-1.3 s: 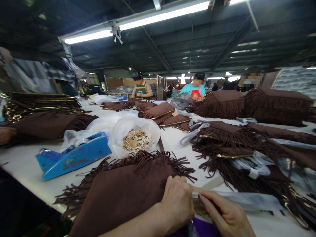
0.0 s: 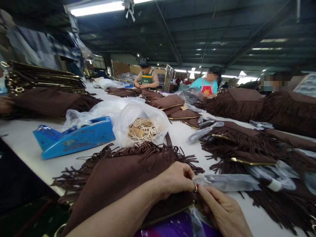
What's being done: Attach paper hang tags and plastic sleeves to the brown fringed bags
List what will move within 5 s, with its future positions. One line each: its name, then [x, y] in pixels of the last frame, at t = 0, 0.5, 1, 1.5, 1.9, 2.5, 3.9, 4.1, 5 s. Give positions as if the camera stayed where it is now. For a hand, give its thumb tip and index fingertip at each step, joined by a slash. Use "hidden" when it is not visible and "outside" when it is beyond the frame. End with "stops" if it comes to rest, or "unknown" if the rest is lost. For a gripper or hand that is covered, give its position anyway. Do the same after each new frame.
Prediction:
left hand: [193, 189]/[196, 184] [189, 187]/[196, 184] [194, 187]/[194, 183] [193, 182]/[191, 176] [194, 185]/[192, 179] [198, 183]/[196, 177] [198, 183]/[195, 176] [199, 183]/[195, 176] [197, 180]/[197, 177]
right hand: [197, 188]/[199, 202] [197, 191]/[202, 208] [195, 192]/[194, 199] [197, 195]/[193, 192] [197, 189]/[193, 188] [200, 184]/[197, 189] [200, 187]/[198, 194] [200, 187]/[198, 194] [196, 192]/[193, 190]

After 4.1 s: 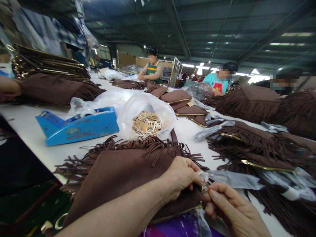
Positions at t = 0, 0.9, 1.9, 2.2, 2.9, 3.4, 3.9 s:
brown fringed bag: [132, 180] [133, 180] [131, 186] [134, 186] stops
left hand: [207, 184]/[203, 176] [205, 180]/[204, 177] [190, 184]/[192, 188] [194, 176]/[193, 178] [201, 196]/[208, 181] [201, 189]/[205, 191] [193, 185]/[192, 183]
right hand: [209, 189]/[205, 195] [204, 193]/[199, 190] [208, 190]/[202, 191] [205, 191]/[197, 184] [204, 192]/[197, 194] [206, 194]/[201, 197] [207, 206]/[200, 194]

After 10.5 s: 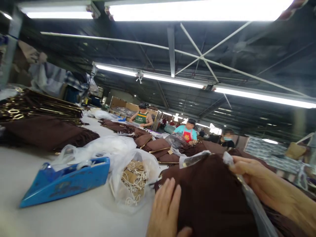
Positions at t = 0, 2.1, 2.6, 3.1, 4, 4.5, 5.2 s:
brown fringed bag: [207, 201] [141, 222] [134, 235] outside outside outside outside
brown paper hang tag with string: hidden [146, 193] [156, 236] outside hidden hidden hidden
left hand: [183, 222]/[179, 190] [149, 192]/[148, 191] [161, 233]/[154, 232] outside outside outside outside

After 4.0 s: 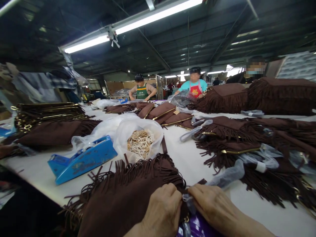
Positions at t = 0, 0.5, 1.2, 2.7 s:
brown fringed bag: [128, 201] [130, 199] [131, 198] [134, 194]
left hand: [177, 202]/[180, 206] [190, 206]/[194, 203] [191, 212]/[193, 203] [189, 187]/[188, 186]
right hand: [199, 195]/[193, 202] [204, 188]/[200, 191] [208, 206]/[203, 207] [199, 199]/[195, 206]

